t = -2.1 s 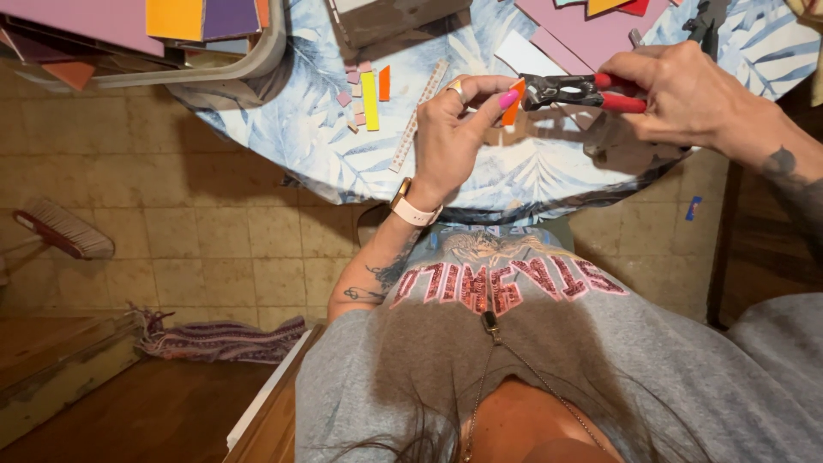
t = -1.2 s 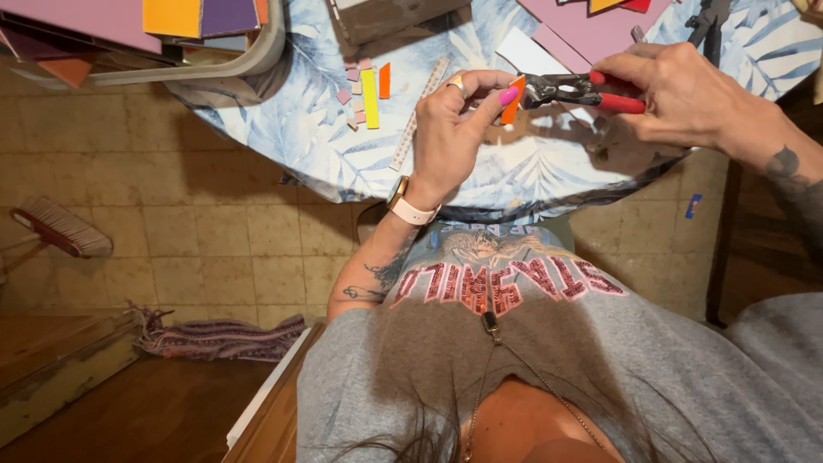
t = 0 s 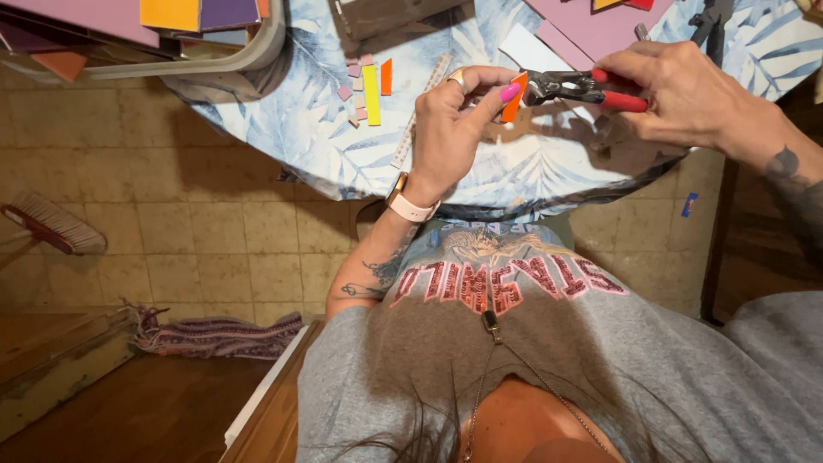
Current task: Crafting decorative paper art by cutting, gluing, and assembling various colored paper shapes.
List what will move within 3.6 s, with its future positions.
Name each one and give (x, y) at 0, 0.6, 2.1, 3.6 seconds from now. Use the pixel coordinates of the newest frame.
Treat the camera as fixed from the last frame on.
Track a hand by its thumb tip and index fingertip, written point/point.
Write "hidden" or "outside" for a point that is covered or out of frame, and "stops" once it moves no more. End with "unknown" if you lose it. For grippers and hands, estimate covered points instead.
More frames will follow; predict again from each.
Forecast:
long orange tile piece: (514, 99) (519, 101) (517, 107) (368, 67)
red-handled tile nippers: (588, 89) (590, 91) (591, 96) (727, 85)
left hand: (512, 90)/(516, 80) (520, 89)/(522, 84) (514, 96)/(520, 90) (439, 129)/(390, 112)
right hand: (611, 102)/(601, 70) (622, 107)/(601, 68) (629, 107)/(617, 96) (688, 96)/(721, 59)

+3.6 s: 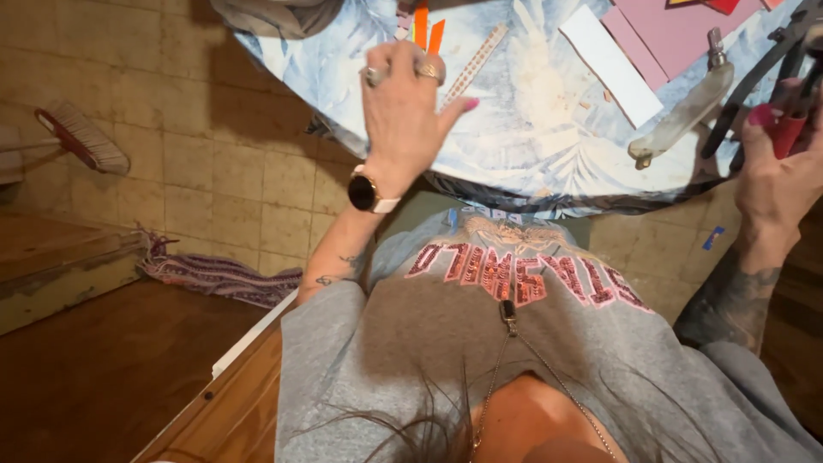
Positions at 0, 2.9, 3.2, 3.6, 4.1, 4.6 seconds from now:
white tile strip: (610, 66) hidden hidden (554, 6) (567, 9) (564, 49)
right hand: (752, 116)/(799, 80) outside (460, 201)/(450, 144) (549, 108)/(599, 55) (568, 96)/(594, 63) (606, 31)/(606, 39)

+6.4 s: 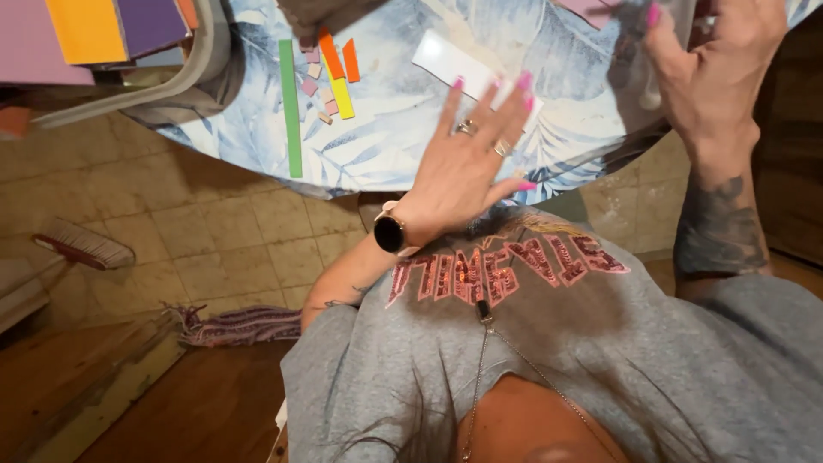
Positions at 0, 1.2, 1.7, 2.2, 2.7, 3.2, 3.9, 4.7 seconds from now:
white tile strip: (471, 76) (494, 82) stops
clear-handled glass cutter: (662, 45) (591, 134) (591, 135) (587, 134) (589, 130) stops
left hand: (540, 185)/(535, 100) (493, 121)/(429, 37) (479, 117)/(436, 37) (475, 133)/(429, 33) (472, 125)/(418, 42) (473, 124)/(422, 31) (460, 128)/(428, 37) (455, 140)/(426, 36)
right hand: (661, 8)/outside (593, 146)/(619, 139) (593, 148)/(618, 139) (585, 149)/(615, 137) (587, 150)/(616, 136) (586, 147)/(619, 135) (589, 145)/(622, 130) (586, 142)/(612, 125)

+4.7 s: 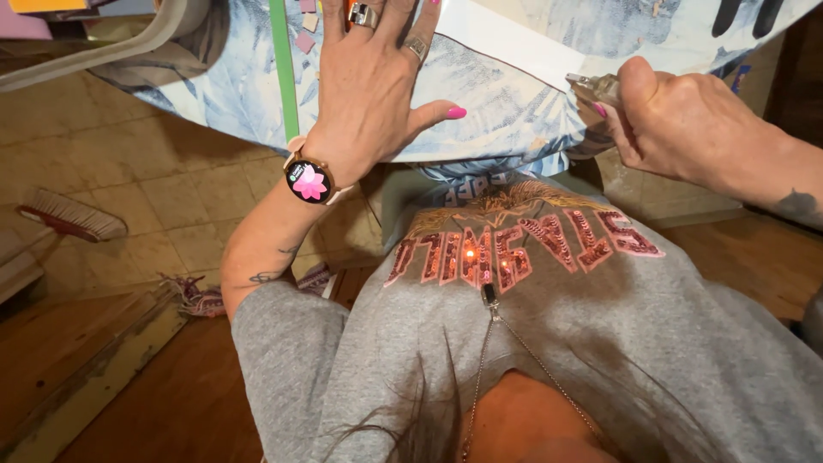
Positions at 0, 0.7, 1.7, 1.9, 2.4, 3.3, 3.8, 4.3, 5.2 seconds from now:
clear-handled glass cutter: (607, 90) (592, 85) (563, 68) (556, 64) (538, 53) (508, 45) (482, 34) (451, 20) (612, 84)
left hand: (463, 108)/outside (460, 113)/outside (454, 117)/outside (453, 115)/outside (454, 120)/outside (452, 128)/outside (450, 131)/outside (459, 135)/outside (453, 43)/(453, 17)
right hand: (607, 110)/(639, 91) (592, 105)/(629, 90) (570, 95)/(602, 77) (566, 92)/(595, 73) (552, 84)/(578, 66) (528, 70)/(551, 53) (503, 58)/(525, 45) (463, 38)/(498, 22) (623, 85)/(645, 57)

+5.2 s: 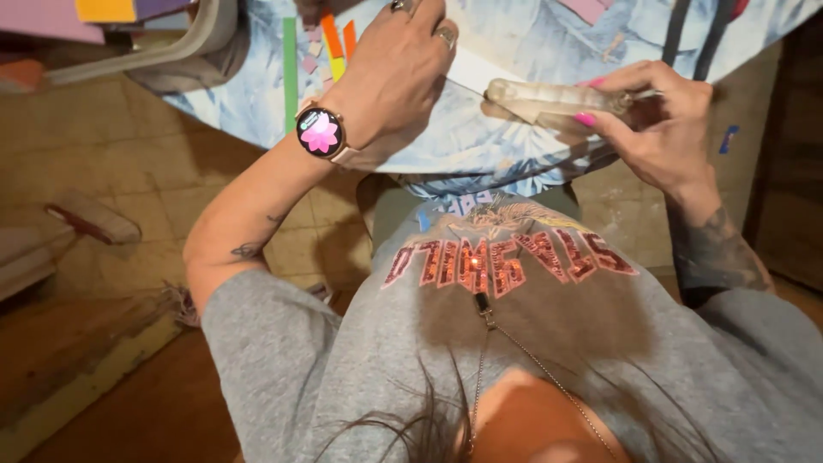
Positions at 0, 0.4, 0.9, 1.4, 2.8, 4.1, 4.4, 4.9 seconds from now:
white tile strip: (476, 75) (485, 91) (518, 72) (518, 17) (503, 18) (532, 54) stops
clear-handled glass cutter: (559, 100) (611, 51) (617, 48) stops
black-handled running pliers: (694, 32) (694, 32) outside (691, 54) (598, 100) (599, 128) (593, 127) (589, 126)
left hand: (436, 66)/(436, 46) (443, 65)/(442, 45) (521, 46)/(514, 54) outside outside outside/(476, 30) outside/(467, 34) outside/(459, 30)
right hand: (577, 108)/(594, 85) outside (695, 10)/(719, 22) (720, 116)/(690, 123) (649, 155)/(614, 140) (621, 164)/(616, 153) (622, 169)/(607, 150) (616, 166)/(605, 150)

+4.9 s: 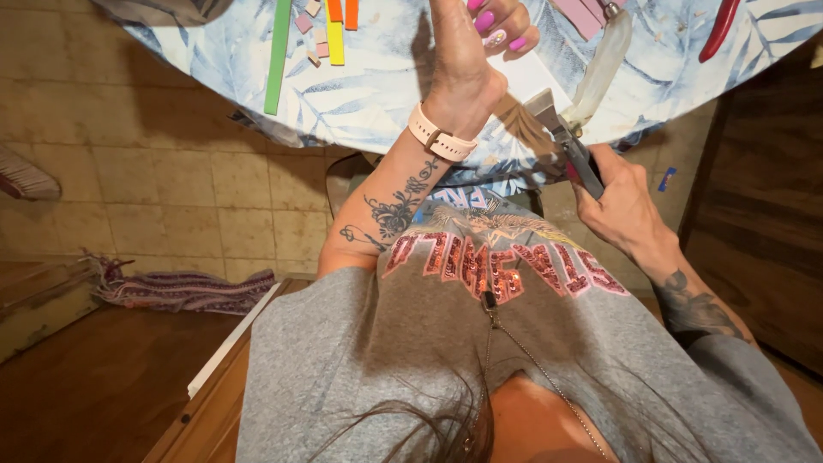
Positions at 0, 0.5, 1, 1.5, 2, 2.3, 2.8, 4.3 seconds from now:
white tile strip: (517, 67) (515, 66) (514, 65) (518, 51) (526, 63) (528, 64) (548, 3) (497, 7)
black-handled running pliers: (567, 139) (566, 138) (564, 137) (557, 139) (553, 147) (551, 147) (573, 136) (634, 53)
left hand: outside/(469, 18) outside/(470, 15) outside/(468, 16) outside/(473, 10) outside/(476, 20) outside/(478, 21) (555, 12)/outside (510, 36)/(468, 43)
right hand: (586, 180)/(578, 164) (586, 179)/(575, 166) (583, 177)/(572, 167) (580, 179)/(572, 170) (566, 177)/(570, 180) (568, 182)/(570, 183) (570, 178)/(582, 161) (664, 102)/(621, 86)

